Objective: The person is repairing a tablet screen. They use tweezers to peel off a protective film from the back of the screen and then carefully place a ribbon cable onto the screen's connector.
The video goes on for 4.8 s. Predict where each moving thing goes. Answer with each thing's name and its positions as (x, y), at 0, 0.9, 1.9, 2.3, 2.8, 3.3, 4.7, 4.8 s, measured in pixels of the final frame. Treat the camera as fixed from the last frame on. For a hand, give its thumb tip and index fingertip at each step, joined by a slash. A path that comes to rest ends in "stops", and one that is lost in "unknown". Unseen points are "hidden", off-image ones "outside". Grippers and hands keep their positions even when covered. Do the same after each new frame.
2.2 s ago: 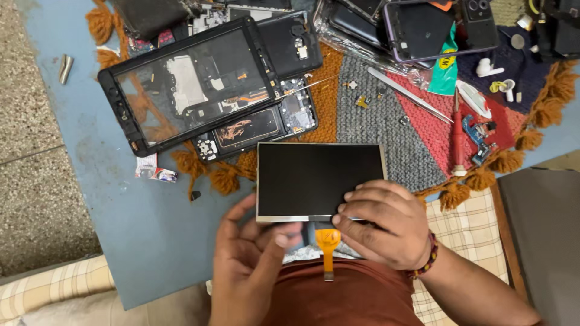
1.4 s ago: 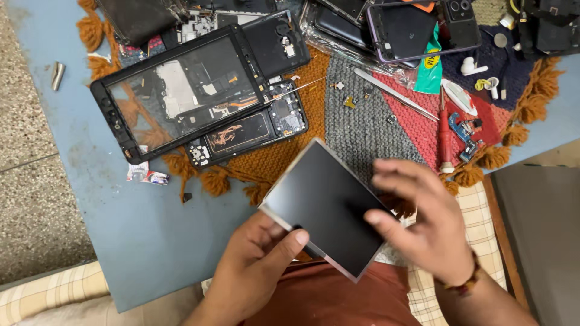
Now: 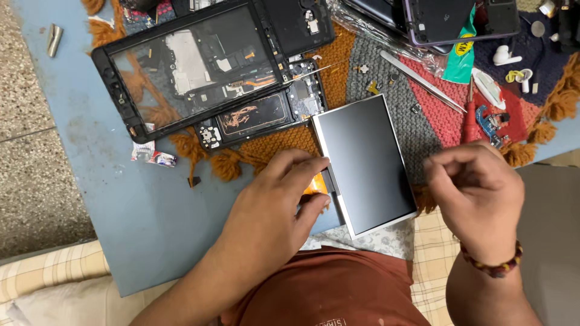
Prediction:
left hand: (324, 200)/(323, 162) (387, 238)/(385, 224) (355, 237)/(354, 224) (362, 267)/(369, 263) (349, 273)/(354, 273) (342, 235)/(340, 216) (345, 220)/(332, 145) (343, 220)/(332, 149)
right hand: (428, 161)/(435, 163) (410, 225)/(416, 218) (396, 217)/(406, 214) (386, 259)/(402, 256) (383, 274)/(396, 271) (423, 184)/(434, 179) (434, 103)/(447, 82) (434, 101)/(445, 81)

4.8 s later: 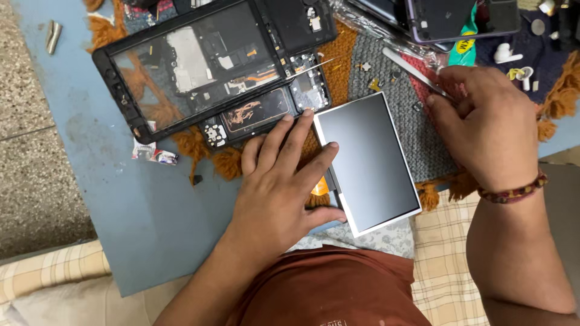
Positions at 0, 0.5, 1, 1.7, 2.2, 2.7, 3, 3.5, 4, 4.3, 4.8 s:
metal tweezers: (420, 75) (502, 131) (404, 241) (396, 243) (392, 242) (396, 240) (396, 239) (394, 239) stops
left hand: (343, 219)/(332, 148) (350, 213)/(328, 141) (348, 215)/(329, 142) (347, 214)/(328, 142) (347, 215)/(328, 142) (347, 215)/(329, 142) (348, 210)/(331, 144) (341, 188)/(331, 164) (338, 181)/(331, 168) stops
right hand: (434, 100)/(445, 80) (483, 129)/(497, 127) (365, 217)/(377, 212) (359, 212)/(370, 210) stops

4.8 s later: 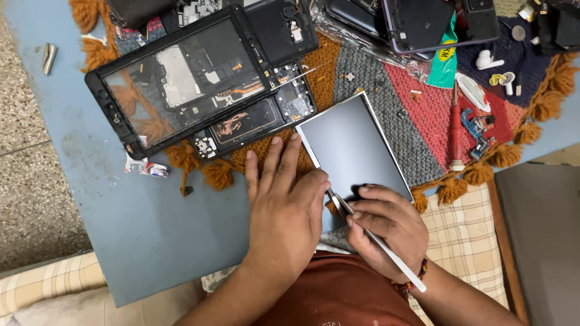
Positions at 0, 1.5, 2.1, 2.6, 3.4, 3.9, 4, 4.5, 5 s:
metal tweezers: (379, 242) (384, 240) (445, 230) (440, 185) (442, 158) (444, 159) (443, 159) (454, 154) (463, 165)
opened phone chassis with copper marks: (253, 114) (253, 114) (253, 114) (253, 114) (253, 114) (260, 113) (264, 114) stops
left hand: (323, 184)/(319, 175) (318, 213)/(318, 187) (319, 201)/(303, 160) (317, 184)/(299, 139) (319, 191)/(300, 140) (320, 193)/(292, 125) (319, 192)/(291, 122) (314, 188)/(305, 136) (314, 187)/(305, 138)
right hand: (348, 217)/(358, 214) (352, 214)/(363, 214) (432, 222)/(418, 192) (402, 174)/(419, 173) (410, 149)/(423, 154) (409, 141)/(428, 157) (409, 142)/(425, 159) (412, 137)/(436, 149) (428, 158)/(467, 162)

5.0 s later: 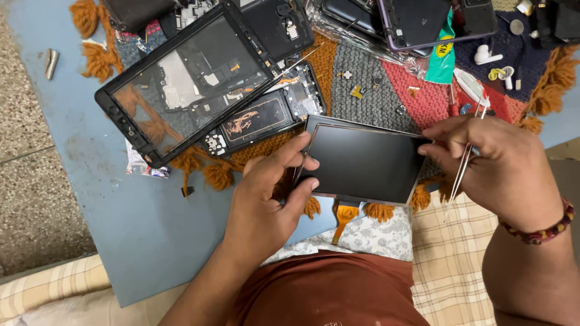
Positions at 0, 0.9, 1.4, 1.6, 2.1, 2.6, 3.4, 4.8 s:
LCD panel with orange ribbon cable: (362, 161) (359, 155) (368, 170) (370, 164) (364, 155) (330, 149) (328, 153) (325, 154)
metal tweezers: (464, 159) (489, 170) (490, 213) (488, 199) (487, 205) (503, 219) (465, 194) (449, 217)
thin rectangular metal bezel: (362, 166) (359, 162) (368, 171) (370, 171) (366, 178) (363, 197) (360, 191) (370, 225)
left hand: (314, 185)/(304, 136) (305, 180)/(281, 138) (316, 187)/(323, 174) (322, 190)/(330, 178) (329, 188)/(326, 166) (280, 167)/(274, 132) (296, 229)/(312, 197) (301, 221)/(314, 210)
right hand: (429, 153)/(468, 156) (434, 141)/(479, 164) (426, 176)/(466, 203) (422, 168)/(469, 194) (433, 175)/(471, 195) (447, 193)/(493, 204) (417, 184)/(457, 181) (408, 187)/(439, 206)

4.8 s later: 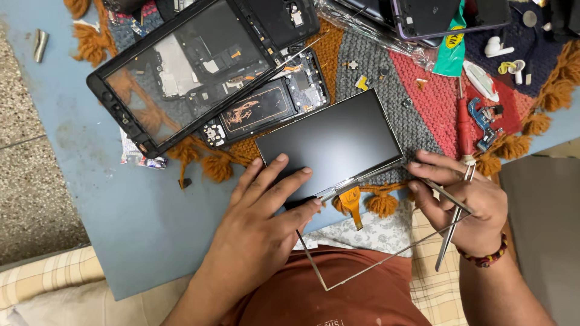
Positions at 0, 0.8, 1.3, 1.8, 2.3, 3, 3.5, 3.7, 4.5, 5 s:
LCD panel with orange ribbon cable: (330, 148) (335, 145) (349, 142) (352, 133) (347, 134) (325, 140) (324, 138) (322, 138) (316, 142) (331, 132)
metal tweezers: (456, 216) (499, 190) (533, 159) (521, 223) (450, 204) (422, 173) (429, 167) (430, 162) (433, 156) (498, 169)
thin rectangular metal bezel: (373, 222) (382, 180) (387, 111) (380, 87) (369, 73) (386, 98) (389, 96) (390, 92) (390, 86) (330, 59)
left hand: (304, 216)/(318, 205) (293, 206)/(304, 188) (297, 180)/(281, 138) (294, 168)/(270, 122) (289, 166)/(267, 126) (289, 168)/(264, 128) (288, 163)/(273, 126) (289, 161)/(284, 132) (289, 156)/(284, 131) (277, 163)/(268, 136)
right hand: (413, 184)/(446, 203) (443, 157)/(470, 158) (470, 122)/(510, 123) (464, 188)/(500, 197) (381, 165)/(428, 199) (349, 146)/(407, 149) (355, 138)/(414, 139) (356, 135)/(408, 133) (355, 130)/(404, 121) (406, 137)/(466, 139)

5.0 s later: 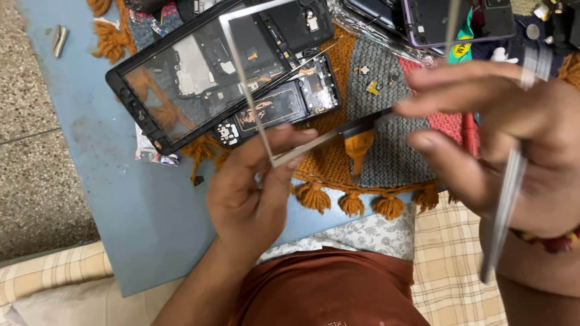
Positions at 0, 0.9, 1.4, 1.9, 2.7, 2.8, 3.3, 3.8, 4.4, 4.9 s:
LCD panel with orange ribbon cable: (349, 129) (341, 178) (344, 175) (355, 173) stops
metal tweezers: (515, 168) (425, 186) (427, 204) (462, 173) (417, 171) (419, 170) (416, 173) (406, 187) (402, 188) (409, 184)
thin rectangular metal bezel: (349, 59) (336, 95) stops
left hand: (293, 158)/(287, 131) (299, 155)/(272, 113) (320, 171)/(291, 120) (346, 181)/(348, 159) (349, 181)/(352, 152) stops
right hand: (423, 136)/(485, 138) (383, 181)/(417, 184) (394, 205)/(407, 175) (420, 158)/(407, 159) (382, 166)/(400, 158) (385, 164)/(403, 155) (381, 163)/(401, 159) (370, 168)/(390, 171) (370, 170)/(394, 175) (378, 167)/(396, 170)

